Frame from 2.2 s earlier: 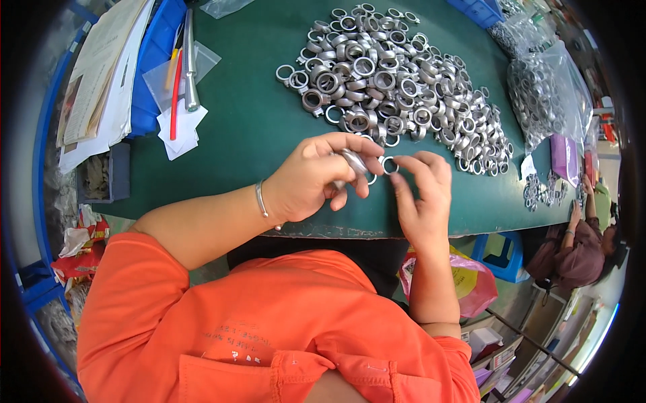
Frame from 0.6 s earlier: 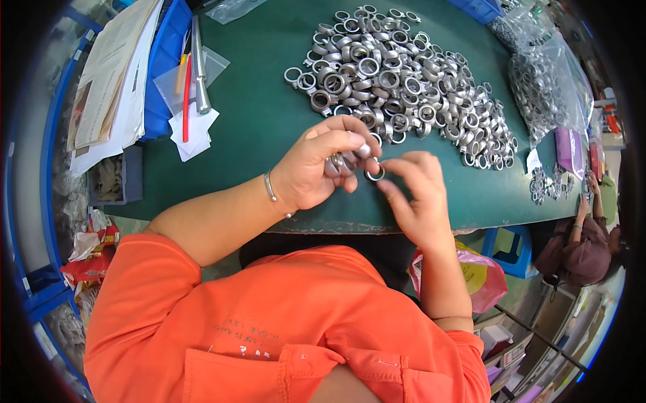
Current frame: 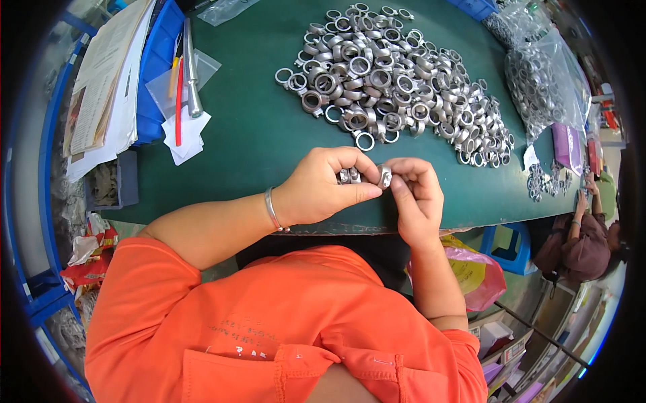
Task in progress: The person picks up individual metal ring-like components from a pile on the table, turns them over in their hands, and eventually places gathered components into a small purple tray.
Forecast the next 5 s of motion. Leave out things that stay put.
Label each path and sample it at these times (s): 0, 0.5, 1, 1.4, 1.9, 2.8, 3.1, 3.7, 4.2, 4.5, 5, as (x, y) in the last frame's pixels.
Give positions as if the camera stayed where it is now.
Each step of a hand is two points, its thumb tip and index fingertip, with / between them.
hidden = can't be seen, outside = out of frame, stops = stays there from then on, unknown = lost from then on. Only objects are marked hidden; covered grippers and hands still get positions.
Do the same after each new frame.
handful of metal rings: (349, 176) (349, 164) (346, 168) (346, 168) (345, 166) (327, 139) (338, 150) (344, 165) (345, 166) (334, 150) (338, 155)
silver metal ring: hidden hidden hidden hidden hidden hidden (380, 147) (382, 167) (380, 167) (384, 174) (384, 175)
left hand: (377, 189)/(376, 183) (370, 172)/(378, 166) (374, 177)/(376, 168) (375, 177)/(377, 168) (368, 177)/(373, 163) (351, 138)/(349, 141) (365, 154)/(366, 147) (371, 172)/(372, 158) (372, 170)/(373, 174) (359, 148)/(362, 154) (363, 159)/(364, 161)
right hand: (395, 175)/(396, 159) (380, 189)/(397, 167) (390, 176)/(390, 170) (391, 180)/(392, 170) (375, 186)/(384, 178) (382, 150)/(393, 142) (393, 156)/(393, 150) (391, 170)/(388, 157) (373, 183)/(380, 173) (384, 187)/(390, 178) (396, 152)/(401, 146)

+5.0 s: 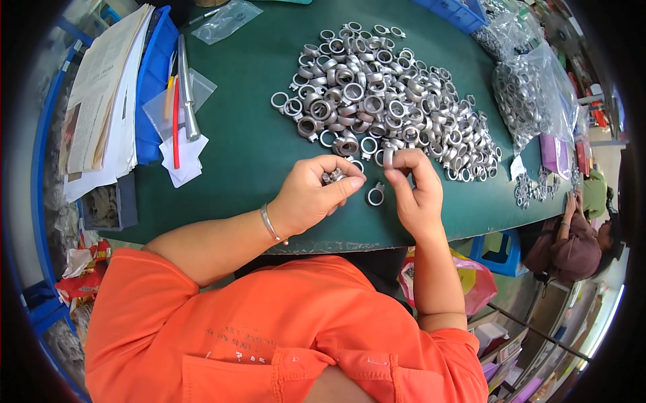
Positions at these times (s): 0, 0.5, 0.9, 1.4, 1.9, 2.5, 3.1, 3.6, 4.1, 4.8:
handful of metal rings: (333, 177) (337, 190) (336, 183) (343, 200) (408, 183) hidden hidden hidden hidden hidden
silver metal ring: (388, 158) (375, 184) (372, 182) (359, 194) hidden hidden hidden hidden hidden hidden
silver metal ring: hidden hidden hidden hidden hidden hidden (384, 170) (380, 185) (588, 111) hidden
left hand: (357, 181)/(357, 181) (363, 198)/(364, 189) (363, 190)/(363, 181) (349, 161)/(371, 180) (341, 147)/(394, 189) (331, 148)/(361, 161) (361, 173)/(366, 167) (362, 186)/(369, 176) (359, 185)/(367, 180) (359, 175)/(368, 171)
right hand: (388, 173)/(392, 167) (369, 197)/(380, 187) (366, 192)/(389, 188) (350, 221)/(363, 201) (389, 177)/(402, 182) (469, 270)/(472, 269) (388, 182)/(391, 177) (378, 199)/(391, 180) (581, 116)/(586, 117) (395, 141)/(404, 134)

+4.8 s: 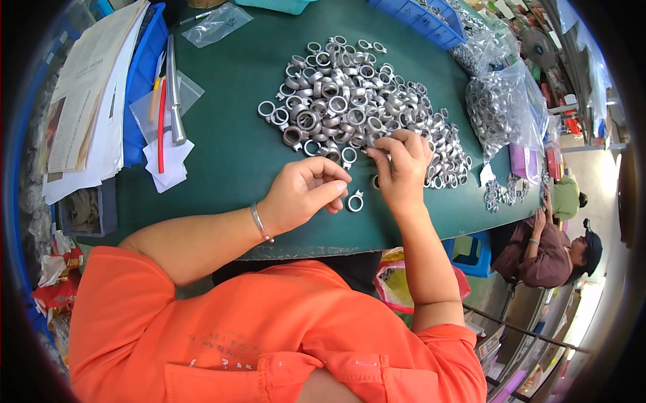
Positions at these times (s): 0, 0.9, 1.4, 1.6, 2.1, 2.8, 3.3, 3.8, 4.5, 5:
silver metal ring: hidden (360, 195) (333, 199) (323, 200) (328, 171) (335, 179) hidden hidden hidden hidden
silver metal ring: hidden hidden hidden hidden (360, 170) (377, 176) hidden hidden hidden hidden
handful of metal rings: hidden hidden hidden hidden hidden hidden (331, 189) (335, 186) (339, 219) (344, 196)
left hand: (341, 184)/(348, 181) (347, 206)/(353, 199) (332, 175)/(353, 181) (337, 180)/(350, 188) (353, 177)/(351, 175) (359, 187)/(360, 175) (333, 168)/(346, 179) (361, 193)/(360, 190) (352, 198)/(354, 206) (370, 199)/(367, 200)
right hand: (373, 152)/(382, 146) (375, 187)/(358, 176) (349, 213)/(343, 207) (386, 159)/(385, 144) (368, 167)/(377, 160) (373, 186)/(387, 167) (381, 187)/(384, 181) (368, 204)/(372, 200) (384, 204)/(380, 197) (378, 207)/(380, 203)

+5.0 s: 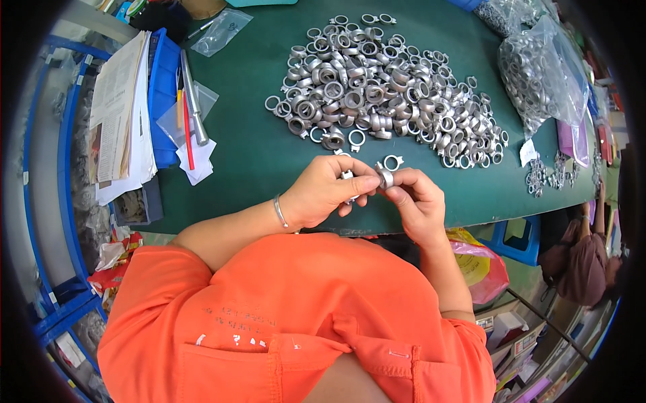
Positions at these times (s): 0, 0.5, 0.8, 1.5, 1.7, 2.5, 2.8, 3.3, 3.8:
handful of metal rings: (348, 179) (347, 188) (347, 198) (334, 178) (335, 177) (319, 169) (327, 172) stops
silver metal ring: hidden hidden hidden hidden hidden hidden (381, 136) (367, 160) (379, 163)
left hand: (374, 182)/(375, 183) (372, 193)/(374, 186) (357, 168)/(372, 180) (362, 179)/(367, 173) (362, 177)/(366, 172) (345, 167)/(345, 166) (354, 171)/(354, 169) (358, 173)/(362, 168) (356, 168)/(360, 168)
right hand: (387, 189)/(389, 185) (394, 180)/(390, 167) (370, 201)/(369, 196) (382, 182)/(379, 173) (380, 183)/(381, 173) (417, 133)/(415, 124) (390, 142)/(391, 132) (373, 175)/(376, 169) (381, 177)/(393, 147)

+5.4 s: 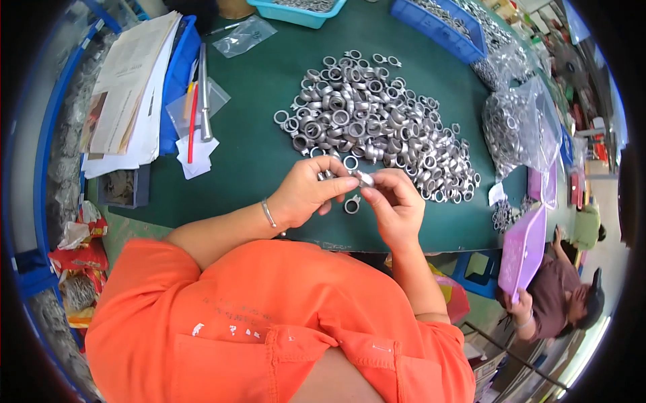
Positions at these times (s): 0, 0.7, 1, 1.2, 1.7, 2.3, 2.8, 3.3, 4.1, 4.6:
handful of metal rings: (326, 175) (333, 167) (361, 186) (378, 198) (406, 216) hidden hidden hidden hidden hidden
silver metal ring: hidden hidden hidden hidden hidden hidden hidden hidden (498, 230) (517, 241)
left hand: (353, 181)/(351, 181) (349, 167)/(354, 162) (371, 193)/(382, 192) (381, 181)/(393, 178) (349, 152)/(357, 138) (342, 159)/(349, 147) (346, 182)/(353, 179) (347, 188)/(356, 188) stops
right hand: (365, 191)/(372, 182) (372, 159)/(344, 166) (377, 162)/(338, 151) (388, 172)/(375, 162) (433, 202)/(418, 188) (451, 296)/(453, 295) (505, 225)/(505, 221) (490, 237)/(490, 235) (496, 234)/(503, 221) (517, 246)/(523, 238)

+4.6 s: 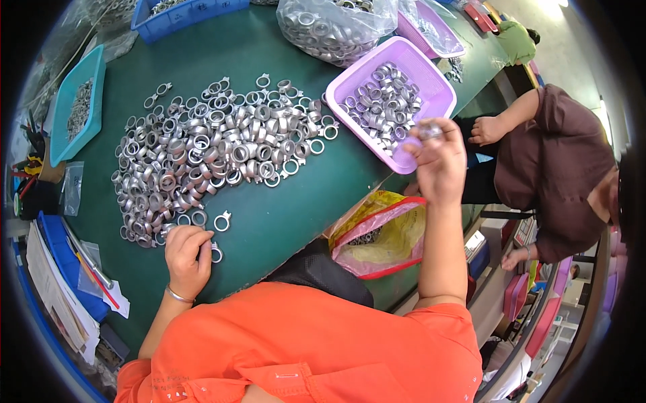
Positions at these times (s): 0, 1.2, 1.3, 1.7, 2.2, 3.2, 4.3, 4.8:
right hand: (433, 136)/(435, 121) (404, 119)/(414, 120) (395, 131)/(413, 130) (396, 133)/(418, 124) (405, 129)/(406, 124) (424, 107)/(396, 103) (393, 111)/(390, 110) (385, 114)/(385, 112)

